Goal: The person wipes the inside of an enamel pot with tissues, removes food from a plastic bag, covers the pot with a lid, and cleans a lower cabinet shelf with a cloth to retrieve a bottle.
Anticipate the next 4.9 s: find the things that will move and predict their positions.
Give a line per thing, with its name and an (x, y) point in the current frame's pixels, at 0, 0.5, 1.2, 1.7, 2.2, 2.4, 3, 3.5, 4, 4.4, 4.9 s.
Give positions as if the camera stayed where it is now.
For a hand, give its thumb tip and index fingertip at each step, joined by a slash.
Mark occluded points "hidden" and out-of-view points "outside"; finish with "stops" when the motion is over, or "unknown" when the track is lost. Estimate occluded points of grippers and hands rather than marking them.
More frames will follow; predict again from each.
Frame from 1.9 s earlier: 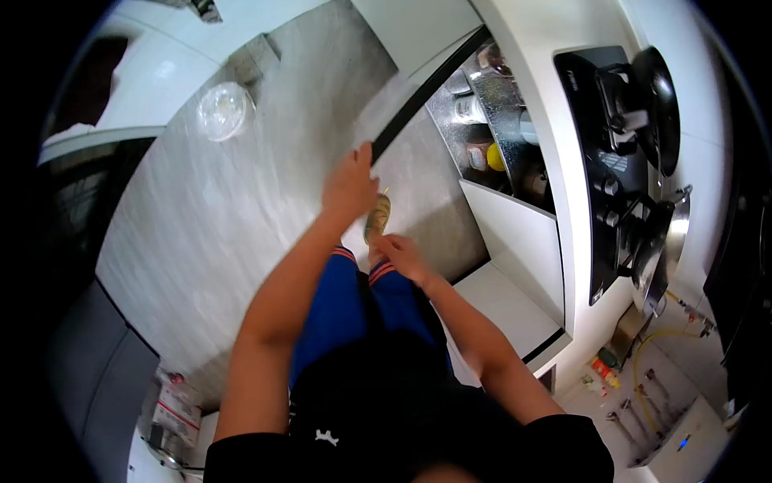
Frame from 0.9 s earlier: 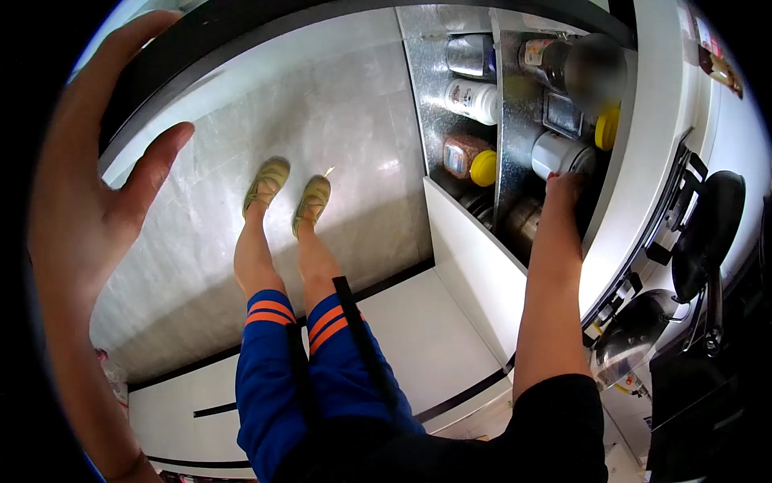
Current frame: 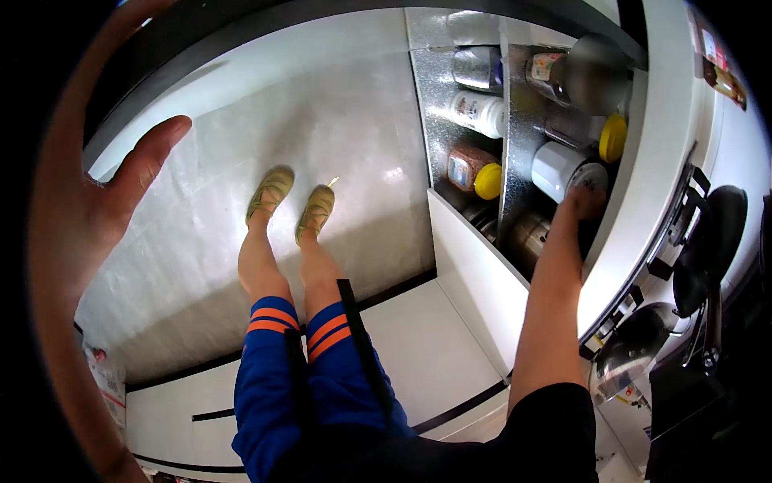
white enamel pot with blue rim: (560, 170) (560, 170) (546, 184) (592, 428) outside outside outside outside outside (465, 473) outside
white enamel lid with red knob: (587, 182) (462, 255) (177, 339) (154, 368) (353, 463) (396, 478) (404, 440) (446, 458) (460, 458) outside hidden
white cabinet door with black edge: (302, 17) outside (326, 10) (401, 32) (499, 349) (504, 387) stops
left hand: (160, 130)/(166, 28) (343, 345)/(378, 256) (181, 363)/(48, 268) (155, 347)/(59, 213) (378, 450)/(390, 416) (442, 458)/(450, 430) (441, 455)/(441, 431) outside/(483, 458) outside/(490, 472) unknown
right hand: (592, 190)/(595, 192) (472, 251)/(480, 233) (522, 182)/(528, 182) outside unknown

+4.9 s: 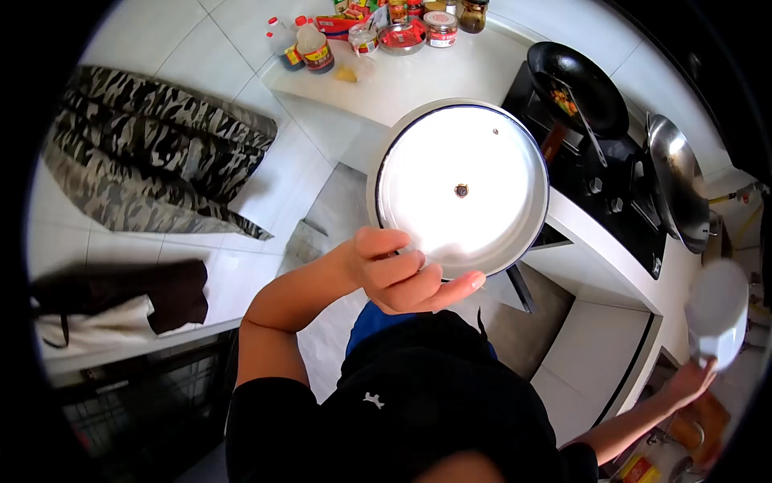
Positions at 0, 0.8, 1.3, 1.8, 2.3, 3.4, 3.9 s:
white enamel pot with blue rim: (716, 312) (459, 109) (455, 98) (449, 97) (449, 97) hidden hidden
white enamel lid with red knob: (460, 190) (402, 75) (411, 69) (413, 71) (413, 71) hidden hidden
black-framed sliding glass door: (145, 405) (145, 405) (145, 405) (145, 405) (145, 405) (111, 405) (109, 427)
left hand: (450, 271)/(475, 277) (403, 89)/(415, 81) (416, 77)/(425, 69) (395, 89)/(398, 76) (315, 414)/(310, 411) (218, 451)/(221, 450) (152, 398)/(154, 393)
right hand: (713, 364)/(717, 354) (453, 136)/(457, 128) (444, 118)/(447, 111) (449, 123)/(447, 89) (317, 263)/(305, 256) (106, 389)/(102, 373) (116, 404)/(108, 390)

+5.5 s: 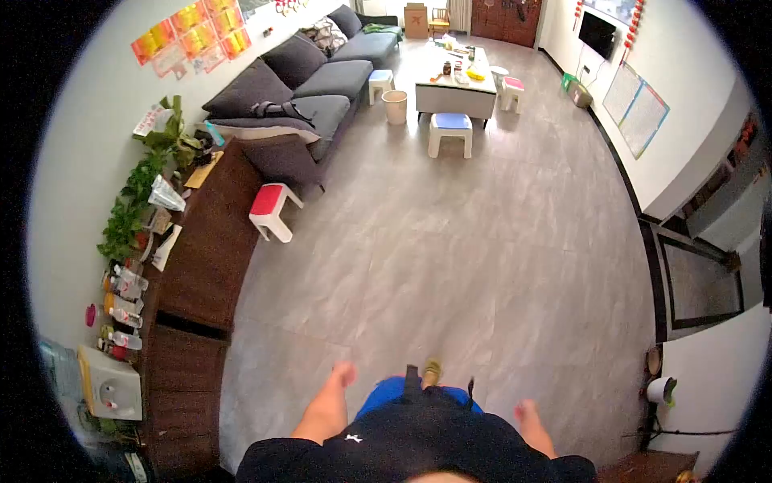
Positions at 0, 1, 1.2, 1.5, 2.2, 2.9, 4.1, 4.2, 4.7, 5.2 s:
soft plastic tissue pack: (460, 77) (460, 77) (460, 77) (460, 77) (460, 76) (463, 78) (464, 57) (466, 55) (462, 58) (428, 31)
left hand: (352, 360)/(353, 361) (441, 135)/(442, 137) (424, 153)/(425, 155) (425, 127)/(427, 129) (468, 97)/(470, 99) (471, 81)/(469, 86) (476, 88)/(474, 92) (469, 79)/(467, 82) (512, 26)/(507, 26) (485, 30)/(469, 30)
right hand: (523, 399)/(521, 398) (550, 178)/(550, 182) (523, 105)/(522, 106) (487, 81)/(486, 79) (463, 75)/(464, 76) (465, 77)/(466, 78) (466, 54)/(468, 55) (467, 51)/(469, 53) (467, 32)/(470, 33) (434, 23)/(430, 24)

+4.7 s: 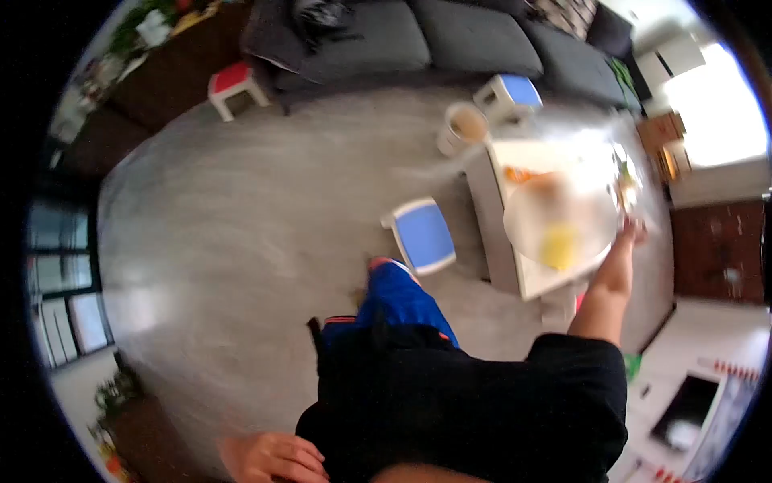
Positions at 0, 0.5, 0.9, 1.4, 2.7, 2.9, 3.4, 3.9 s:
soft plastic tissue pack: (561, 220) (543, 106) (133, 177) (68, 265) (53, 329) (51, 327) hidden hidden
white tissues: hidden hidden (133, 144) (68, 189) hidden hidden hidden hidden
left hand: outside (143, 388)/(146, 316) (125, 201)/(148, 176) (72, 267)/(74, 258) (54, 328)/(57, 332) (52, 328)/(55, 332) unknown
right hand: (631, 217)/(629, 223) (581, 113)/(572, 104) (138, 133)/(135, 136) (63, 169)/(60, 177) unknown

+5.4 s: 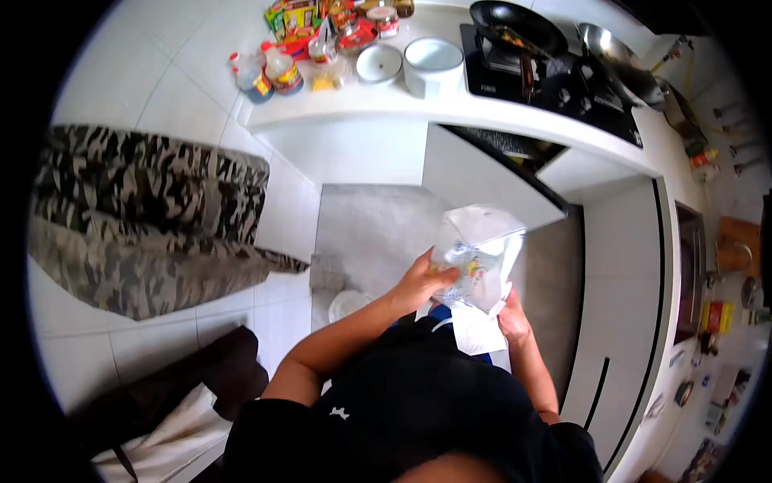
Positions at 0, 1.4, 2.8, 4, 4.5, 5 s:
white enamel pot with blue rim: (432, 65) (412, 16) (421, 21) (422, 14) (422, 13) outside
soft plastic tissue pack: (475, 256) (497, 76) stops
white tissues: (479, 326) (428, 33) (421, 70) hidden hidden (407, 38)
left hand: (459, 277)/(464, 255) (428, 74)/(415, 50) (430, 73)/(408, 41) (429, 73)/(413, 57) (431, 71)/(414, 56) (420, 45)/(405, 35)
right hand: (489, 302)/(487, 272) (439, 46)/(433, 40) (416, 69)/(419, 72) (417, 83)/(418, 84) (439, 90)/(441, 90) (411, 39)/(404, 34)

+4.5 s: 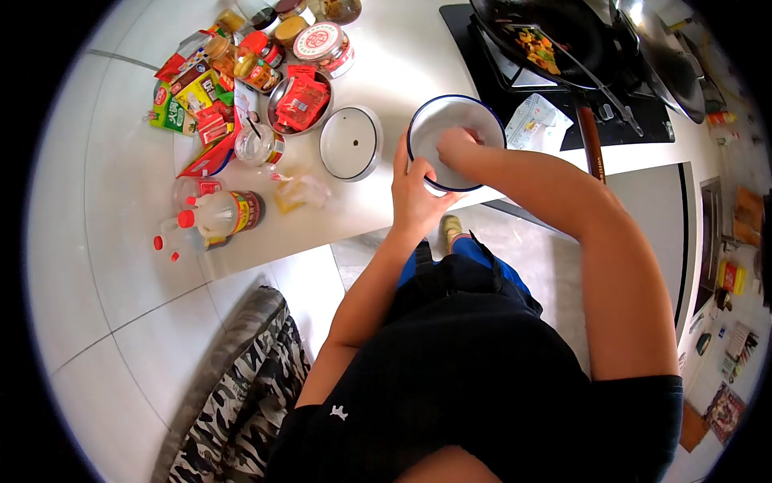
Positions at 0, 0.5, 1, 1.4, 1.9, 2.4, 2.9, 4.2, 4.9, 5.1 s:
white enamel pot with blue rim: (456, 142) (455, 136) (467, 91) (488, 122) (504, 125) (500, 126) (376, 109) (411, 73) (404, 64) (379, 52)
white tissues: hidden (412, 151) (395, 161) (368, 118) (378, 125) (435, 188) (324, 189) (303, 108) (387, 179) (408, 63)
left hand: (463, 189)/(432, 176) (452, 187)/(424, 189) (459, 179)/(427, 200) (487, 197)/(462, 228) (502, 206)/(472, 229) (226, 199)/(262, 92) (288, 140)/(337, 118) (279, 114)/(362, 56) (218, 95)/(350, 9) (229, 92)/(327, 16)
right hand: (458, 164)/(459, 157) (423, 156)/(403, 140) (437, 154)/(405, 126) (398, 119)/(381, 101) (391, 129)/(379, 91) (420, 202)/(382, 139) (369, 186)/(336, 153) (342, 114)/(335, 101) (410, 160)/(354, 148) (462, 62)/(361, 31)

